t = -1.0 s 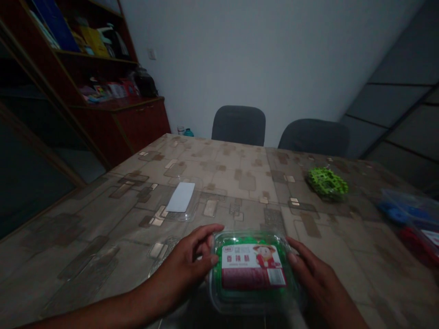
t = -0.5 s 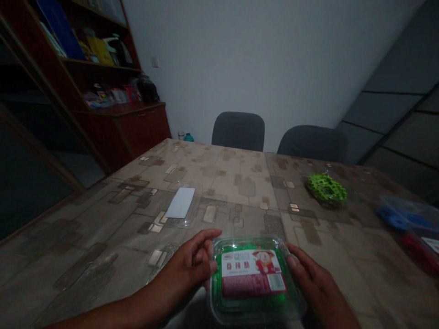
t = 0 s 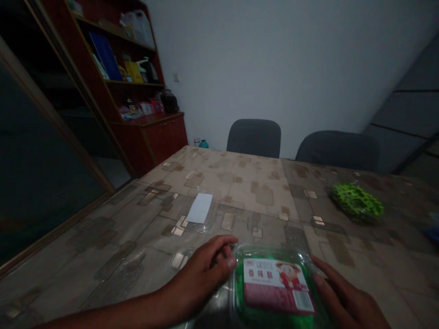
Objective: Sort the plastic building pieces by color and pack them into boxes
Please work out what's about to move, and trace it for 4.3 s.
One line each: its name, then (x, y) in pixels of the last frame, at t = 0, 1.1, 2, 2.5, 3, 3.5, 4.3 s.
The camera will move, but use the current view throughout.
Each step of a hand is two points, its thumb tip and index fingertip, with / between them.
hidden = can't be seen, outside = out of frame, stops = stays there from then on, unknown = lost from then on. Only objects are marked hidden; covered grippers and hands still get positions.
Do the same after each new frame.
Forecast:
left hand: (235, 261)/(239, 243) (247, 255)/(244, 250) (245, 252)/(240, 244) (246, 252)/(241, 245) (245, 251)/(239, 251) (242, 251)/(237, 252) (244, 257)/(238, 252)
right hand: (316, 277)/(302, 256) (306, 252)/(294, 245) (293, 239)/(291, 258) (293, 239)/(288, 255) (291, 238)/(291, 258) (292, 237)/(287, 253) (294, 239)/(283, 251)

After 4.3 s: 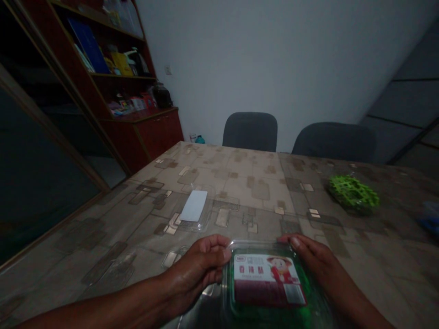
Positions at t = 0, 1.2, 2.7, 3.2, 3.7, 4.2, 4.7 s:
clear lid with red cartoon label: (268, 279) (268, 287) (264, 279) (224, 210) (254, 273) (261, 275) (262, 275)
left hand: (236, 254)/(231, 249) (238, 259)/(232, 255) (235, 248)/(230, 246) (204, 204)/(200, 199) (231, 234)/(230, 231) (228, 250)/(236, 239) (254, 308)/(274, 278)
right hand: (288, 234)/(277, 246) (301, 249)/(285, 253) (303, 242)/(286, 253) (297, 250)/(284, 245) (301, 246)/(284, 248) (294, 252)/(280, 245) (295, 254)/(281, 243)

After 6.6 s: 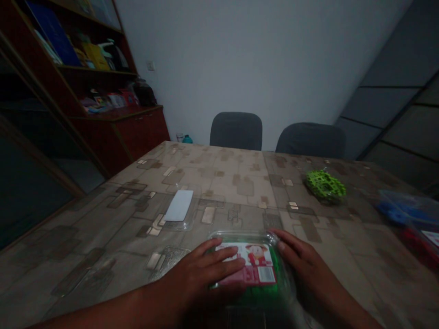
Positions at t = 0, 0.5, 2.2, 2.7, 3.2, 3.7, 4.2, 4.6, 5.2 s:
clear lid with red cartoon label: (245, 264) (245, 267) (238, 244) (243, 266) (244, 266) (246, 268) (246, 264) (248, 262) (251, 262)
left hand: (223, 328)/(250, 285) (208, 328)/(226, 290) (191, 268)/(211, 253) (206, 297)/(230, 277) (213, 233)/(209, 238) (215, 238)/(207, 246) (223, 238)/(216, 244) (226, 237)/(217, 242) (226, 236)/(220, 243)
right hand: (275, 238)/(263, 231) (274, 242)/(263, 236) (287, 228)/(272, 237) (271, 241)/(260, 240) (269, 240)/(260, 237) (272, 235)/(261, 235) (272, 229)/(261, 235) (271, 226)/(269, 242) (274, 225)/(268, 235)

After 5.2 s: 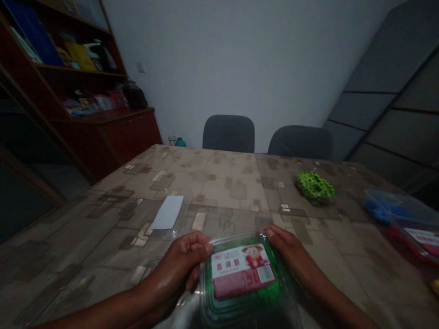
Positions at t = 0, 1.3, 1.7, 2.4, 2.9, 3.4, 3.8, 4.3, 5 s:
clear plastic box of green building pieces: (246, 282) (246, 283) (248, 283) (249, 296) (252, 297) (244, 294) (241, 290) (240, 273) (238, 271)
clear lid with red cartoon label: (242, 271) (244, 268) (245, 268) (247, 284) (247, 285) (243, 276) (239, 272) (240, 263) (239, 261)
left hand: (216, 243)/(210, 251) (216, 242)/(207, 259) (215, 247)/(207, 264) (218, 260)/(212, 268) (217, 257)/(215, 259) (211, 300)/(214, 246) outside/(203, 249) (200, 308)/(205, 228) (201, 308)/(202, 226)
right hand: (265, 230)/(259, 240) (263, 225)/(264, 242) (262, 223)/(268, 242) (271, 236)/(258, 241) (284, 230)/(268, 240) (269, 250)/(264, 248) (265, 248)/(260, 244) (267, 251)/(263, 236) (266, 245)/(263, 235)

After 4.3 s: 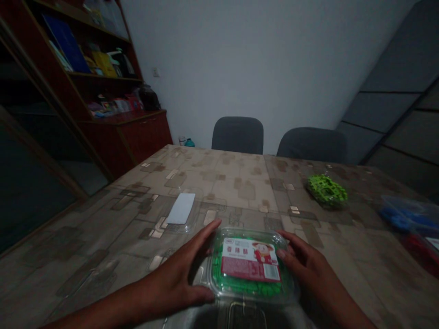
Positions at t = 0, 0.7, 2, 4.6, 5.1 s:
clear lid with red cartoon label: (250, 260) (248, 258) (250, 258) (252, 261) (256, 251)
clear lid with narrow white-backed label: (181, 208) (181, 208) (181, 208) (176, 193) (176, 201)
left hand: (213, 297)/(217, 224) (214, 296)/(214, 222) (191, 234)/(203, 214) (147, 182)/(150, 181) (159, 223)/(170, 217)
right hand: (277, 250)/(272, 236) (276, 244)/(272, 235) (271, 234)/(269, 243) (276, 228)/(275, 241) (279, 226)/(276, 238)

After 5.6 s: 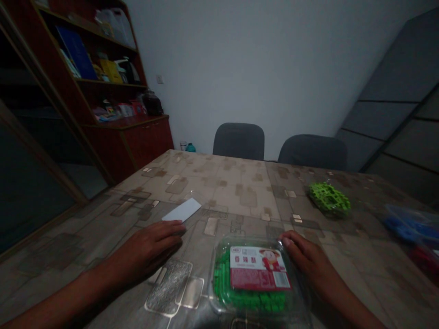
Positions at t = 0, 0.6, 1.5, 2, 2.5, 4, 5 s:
clear lid with red cartoon label: (258, 268) (255, 272) (252, 271) (313, 223) hidden (252, 270) (264, 268)
left hand: (172, 245)/(184, 243) (182, 238)/(192, 227) (190, 259)/(201, 255) (204, 289)/(212, 241) (224, 313)/(228, 232) (224, 249)/(224, 237) (229, 240)/(225, 239)
right hand: (283, 237)/(280, 250) (283, 243)/(275, 249) (283, 245)/(273, 246) (322, 222)/(313, 227) unknown

